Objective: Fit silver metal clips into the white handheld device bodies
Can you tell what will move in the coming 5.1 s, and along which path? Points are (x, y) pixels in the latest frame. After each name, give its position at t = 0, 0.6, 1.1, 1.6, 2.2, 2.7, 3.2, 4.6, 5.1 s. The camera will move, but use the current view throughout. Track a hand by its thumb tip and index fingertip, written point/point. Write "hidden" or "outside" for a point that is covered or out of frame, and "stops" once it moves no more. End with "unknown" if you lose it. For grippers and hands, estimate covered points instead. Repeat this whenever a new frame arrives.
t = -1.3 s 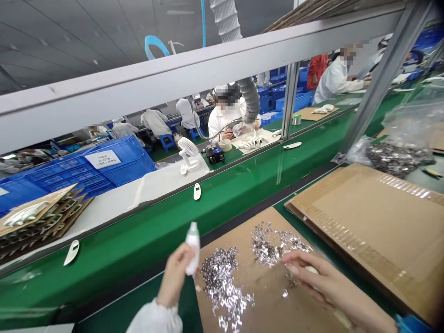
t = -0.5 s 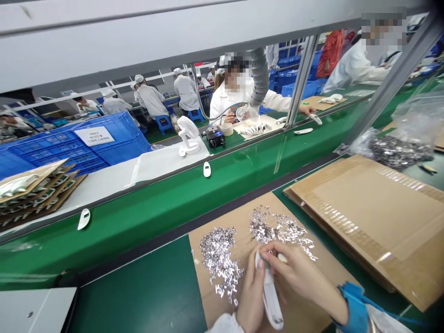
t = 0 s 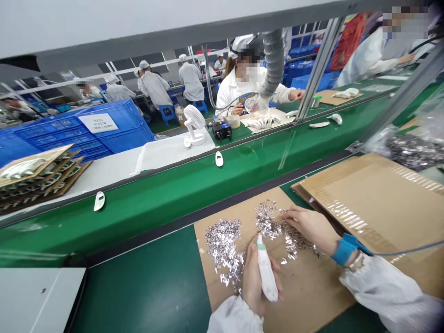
white handheld device body: (266, 270) (267, 269) (268, 270) (214, 255) (226, 259) (245, 268) (261, 275) stops
small screwdriver with cream handle: (290, 259) (289, 266) (277, 261) (267, 257) (279, 258) (285, 270) (298, 253) (276, 255) (269, 255)
left hand: (253, 243)/(258, 235) (253, 243)/(262, 238) (253, 244)/(262, 240) (203, 237)/(212, 227) (212, 239)/(228, 232) (232, 242)/(253, 253) (248, 248)/(271, 273) (248, 247)/(255, 239) (248, 248)/(257, 240)
right hand: (288, 218)/(284, 221) (271, 262)/(272, 270) (276, 272)/(272, 276) (262, 257)/(257, 258) (270, 259)/(264, 261) (280, 270)/(278, 275) (276, 253)/(279, 258) (304, 213)/(313, 250) (293, 217)/(301, 255)

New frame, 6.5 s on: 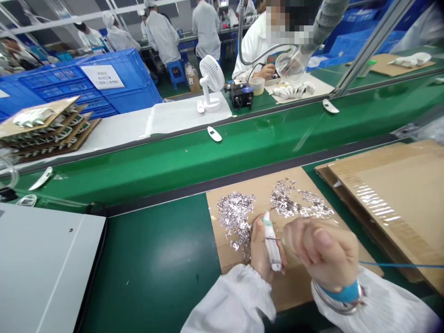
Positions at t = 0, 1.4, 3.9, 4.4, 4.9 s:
white handheld device body: (271, 243) outside hidden hidden outside
white handheld device body: (26, 201) (26, 201) (26, 201) (96, 178) (184, 174)
right hand: (314, 231)/(316, 269) outside unknown

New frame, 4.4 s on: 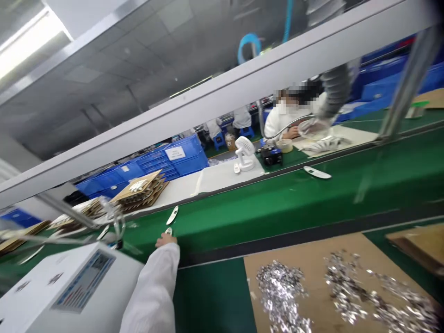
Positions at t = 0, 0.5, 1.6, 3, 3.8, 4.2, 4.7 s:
white handheld device body: (168, 233) (224, 239) outside outside outside outside outside
small screwdriver with cream handle: hidden hidden outside outside (328, 290) (332, 295) (334, 306)
left hand: (175, 227)/(169, 227) (219, 246)/(221, 237) (332, 325)/(332, 310) outside outside outside outside

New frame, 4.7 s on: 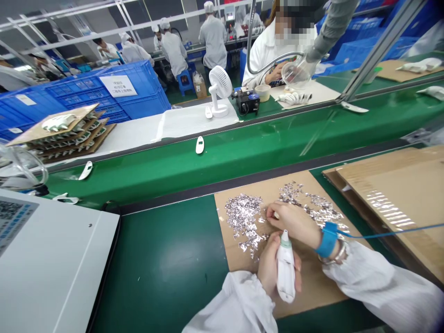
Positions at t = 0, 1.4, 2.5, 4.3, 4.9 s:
white handheld device body: (285, 267) (290, 263) (291, 262) (373, 202) outside
small screwdriver with cream handle: (277, 216) (323, 247) (317, 250) hidden hidden
left hand: (275, 235)/(287, 238) (275, 232)/(284, 232) (277, 231)/(285, 236) (288, 236)/(299, 234) (265, 229)/(272, 232)
right hand: (273, 215)/(271, 218) (367, 211)/(369, 252) (352, 222)/(357, 265) (380, 212)/(382, 220) unknown

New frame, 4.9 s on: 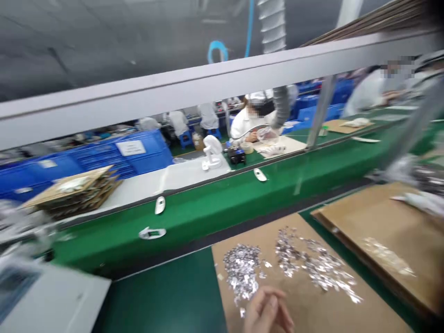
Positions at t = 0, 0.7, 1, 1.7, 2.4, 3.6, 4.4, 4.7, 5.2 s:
white handheld device body: (153, 233) (177, 226) (286, 276) (294, 321) (286, 315) (284, 317) (284, 327) stops
small screwdriver with cream handle: hidden hidden hidden hidden (326, 322) (319, 313) (305, 273) (301, 262) (321, 277)
left hand: (263, 285)/(272, 289) (180, 228)/(186, 226) (267, 286)/(279, 288) (278, 283)/(289, 280) (278, 290)/(279, 279) (278, 291)/(279, 280) (272, 290)/(279, 286) stops

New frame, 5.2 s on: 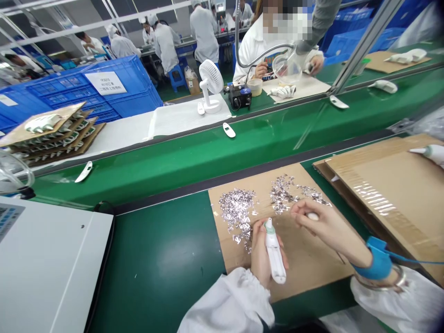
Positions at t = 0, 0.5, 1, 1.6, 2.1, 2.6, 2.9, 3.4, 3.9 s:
small screwdriver with cream handle: (313, 216) (303, 242) hidden hidden (308, 239) (301, 239) (301, 241) (299, 241) (301, 247)
right hand: (293, 214)/(293, 217) (283, 240)/(278, 239) (277, 248)/(269, 250) (275, 248)/(267, 248) (362, 207)/(362, 244) (344, 219)/(344, 256) (355, 228)/(351, 266) (349, 234)/(348, 271) (348, 238)/(350, 279)

